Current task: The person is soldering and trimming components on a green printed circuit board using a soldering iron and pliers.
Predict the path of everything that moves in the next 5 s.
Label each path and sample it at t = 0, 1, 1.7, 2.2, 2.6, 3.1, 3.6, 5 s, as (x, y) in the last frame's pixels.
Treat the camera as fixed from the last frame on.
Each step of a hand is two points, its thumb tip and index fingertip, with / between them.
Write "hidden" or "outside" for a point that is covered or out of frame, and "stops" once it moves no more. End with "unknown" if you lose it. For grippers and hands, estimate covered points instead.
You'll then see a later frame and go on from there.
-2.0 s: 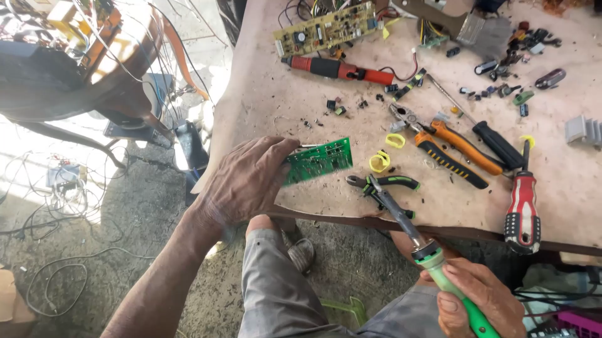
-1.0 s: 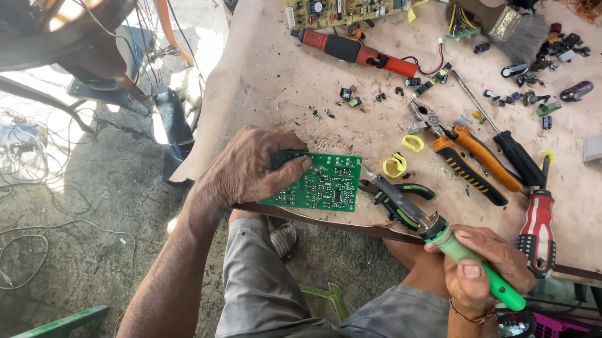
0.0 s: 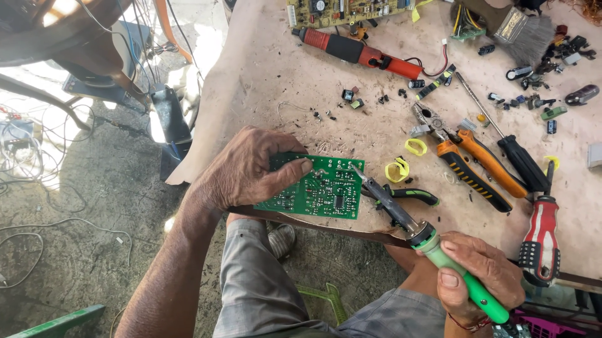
green printed circuit board: (317, 187) (316, 188) (315, 182) (313, 182) (312, 181) (311, 180) (307, 143) (322, 139)
green-handled soldering iron: (431, 245) (433, 246) (436, 246) (430, 246) (429, 245) (460, 245) (466, 229) (461, 224)
left hand: (312, 162)/(306, 164) (313, 166)/(305, 169) (310, 160)/(302, 164) (309, 160)/(297, 165) (309, 161)/(299, 164) (305, 161)/(303, 161) (280, 132)/(285, 141) (291, 184)/(295, 191)
right hand: (445, 268)/(449, 245) (455, 266)/(455, 248) (459, 265)/(457, 247) (448, 268)/(454, 246) (445, 269)/(452, 248) (469, 269)/(447, 249) (492, 255)/(488, 232) (476, 246)/(473, 224)

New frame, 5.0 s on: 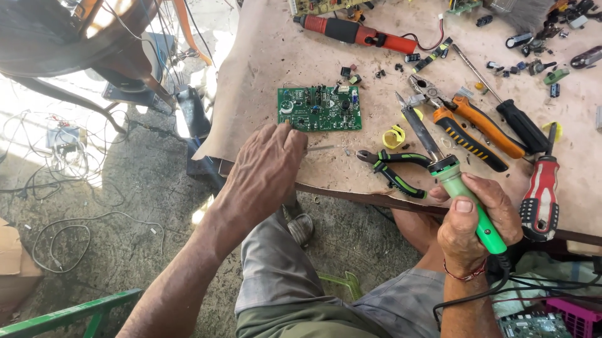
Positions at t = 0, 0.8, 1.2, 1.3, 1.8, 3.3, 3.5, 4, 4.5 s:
green printed circuit board: (319, 109) (319, 109) (319, 109) (319, 109) (319, 109) (312, 134) (301, 148) stops
green-handled soldering iron: (450, 178) (447, 177) (447, 178) (449, 178) (451, 177) (466, 168) stops
thin metal tweezers: (318, 148) (335, 156) (343, 150) (345, 138) (314, 122) (296, 119) (289, 136) (301, 151) (312, 160)
left hand: (293, 150)/(296, 155) (304, 170)/(315, 169) (313, 164)/(323, 158) (332, 151)/(332, 150) (299, 135)/(297, 131) (306, 165)/(302, 104) (299, 181)/(290, 120) (281, 158)/(285, 161) (282, 167)/(296, 167)
right hand: (463, 196)/(463, 178) (459, 196)/(459, 178) (462, 197)/(460, 179) (463, 199)/(464, 179) (464, 200)/(465, 179) (471, 201)/(484, 173) (469, 199)/(483, 172) (471, 200)/(485, 173) (466, 199)/(477, 175)

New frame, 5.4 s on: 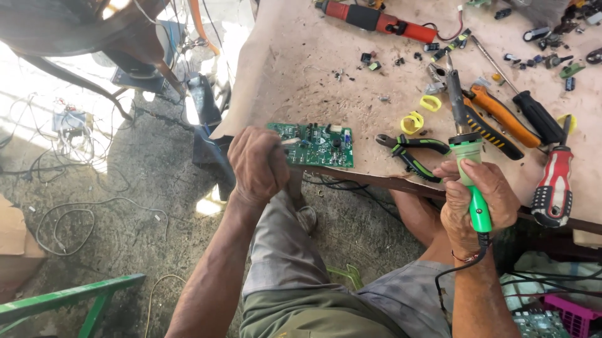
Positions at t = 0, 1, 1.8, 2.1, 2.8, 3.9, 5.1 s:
green printed circuit board: (310, 146) (397, 181) (410, 196) (418, 204) (424, 194) (412, 195) (405, 235)
green-handled soldering iron: (467, 152) (490, 149) (499, 156) (504, 173) (503, 175) (488, 245) (481, 185)
thin metal tweezers: (289, 142) (325, 140) (348, 159) (355, 177) (369, 187) (374, 260) (361, 191)
left hand: (269, 142)/(281, 148) (325, 157)/(340, 173) (339, 176)/(352, 186) (346, 197)/(363, 198) (355, 205)/(374, 187) (355, 260)/(374, 246) (349, 208)/(364, 207)
right hand: (455, 180)/(463, 167) (451, 185)/(492, 168) (467, 193)/(512, 175) (465, 198)/(507, 201) (461, 203)/(508, 201) (480, 251)/(461, 227) (450, 219)/(495, 197)

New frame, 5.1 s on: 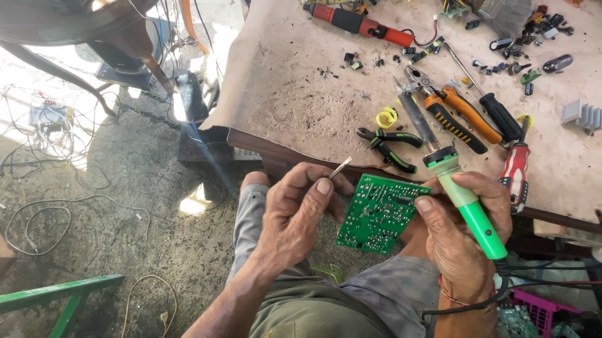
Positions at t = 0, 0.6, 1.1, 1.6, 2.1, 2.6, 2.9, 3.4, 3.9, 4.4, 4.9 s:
green printed circuit board: (379, 214) (339, 138) (338, 132) (332, 128) stops
green-handled soldering iron: (446, 170) (400, 87) (385, 77) (396, 83) (398, 154) (396, 153) (405, 156) (408, 163) (401, 160) (396, 165) (385, 158)
thin metal tweezers: (339, 169) (294, 107) (313, 117) (313, 128) (315, 123) stops
left hand: (327, 183)/(341, 186) (284, 115)/(291, 113) (304, 120)/(305, 120) (316, 128)/(307, 127) (322, 120)/(299, 134) (319, 119)/(298, 130) (320, 120)/(303, 130) (321, 120)/(304, 128) (321, 120)/(303, 128) (320, 120)/(304, 131) (319, 120)/(298, 136)
right hand: (420, 201)/(458, 180) (377, 121)/(406, 95) (364, 106)/(384, 81) (375, 113)/(389, 90) (408, 166)/(411, 148) (406, 158)/(406, 148) (418, 162)/(421, 149) (420, 169)/(423, 157) (412, 168)/(414, 156) (405, 176)/(410, 161) (397, 167)/(400, 152)

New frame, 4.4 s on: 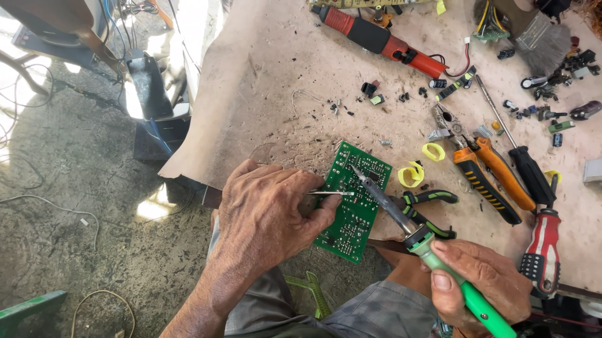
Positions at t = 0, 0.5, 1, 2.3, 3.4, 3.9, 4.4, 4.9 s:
green-handled soldering iron: (425, 248) (420, 249) (403, 256) (402, 258) (449, 227) (448, 225) (443, 247) (427, 248)
thin metal tweezers: (329, 192) (328, 193) (328, 192) (327, 193) (327, 190) (319, 170) (332, 195) (321, 200)
left hand: (338, 193)/(313, 202) (335, 191)/(304, 208) (331, 193)/(303, 209) (329, 194)/(299, 212) (328, 191)/(306, 200) (319, 173)/(305, 186) (320, 207)/(315, 208) (305, 220)/(306, 212)
right hand: (438, 267)/(443, 244) (437, 268)/(440, 244) (413, 277)/(422, 253) (410, 283)/(412, 255) (470, 246)/(464, 216) (471, 238)/(463, 212) (430, 285)/(449, 265) (400, 275)/(415, 265)

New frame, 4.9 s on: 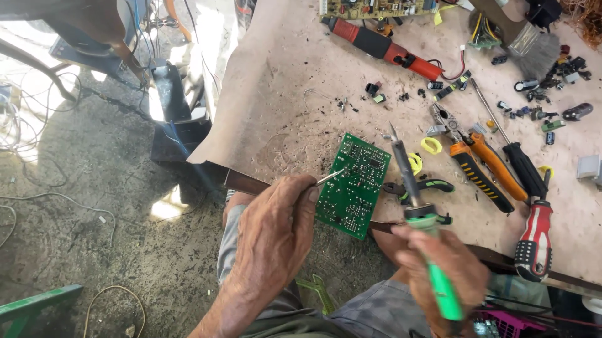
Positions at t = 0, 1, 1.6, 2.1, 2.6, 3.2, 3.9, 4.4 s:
green printed circuit board: (352, 186) (431, 177) (410, 191) (402, 188) (408, 182) (430, 188) (420, 198) (437, 217)
green-handled soldering iron: (423, 225) (509, 204) (484, 218) (466, 212) (479, 196) (514, 187) (497, 197) (524, 219)
thin metal tweezers: (328, 177) (360, 183) (363, 183) (357, 177) (357, 176) (358, 202) (361, 197) (388, 220)
left hand: (315, 193)/(316, 189) (351, 192)/(344, 190) (356, 191)/(347, 198) (358, 182)/(343, 195) (358, 185)/(355, 178) (349, 211)/(347, 208) (340, 206)/(348, 198) (378, 227)/(375, 214)
right hand: (399, 251)/(412, 239) (483, 213)/(514, 213) (457, 227)/(483, 231) (439, 222)/(467, 226) (453, 208)/(481, 206) (498, 199)/(523, 190) (485, 217)/(508, 200) (508, 240)/(535, 224)

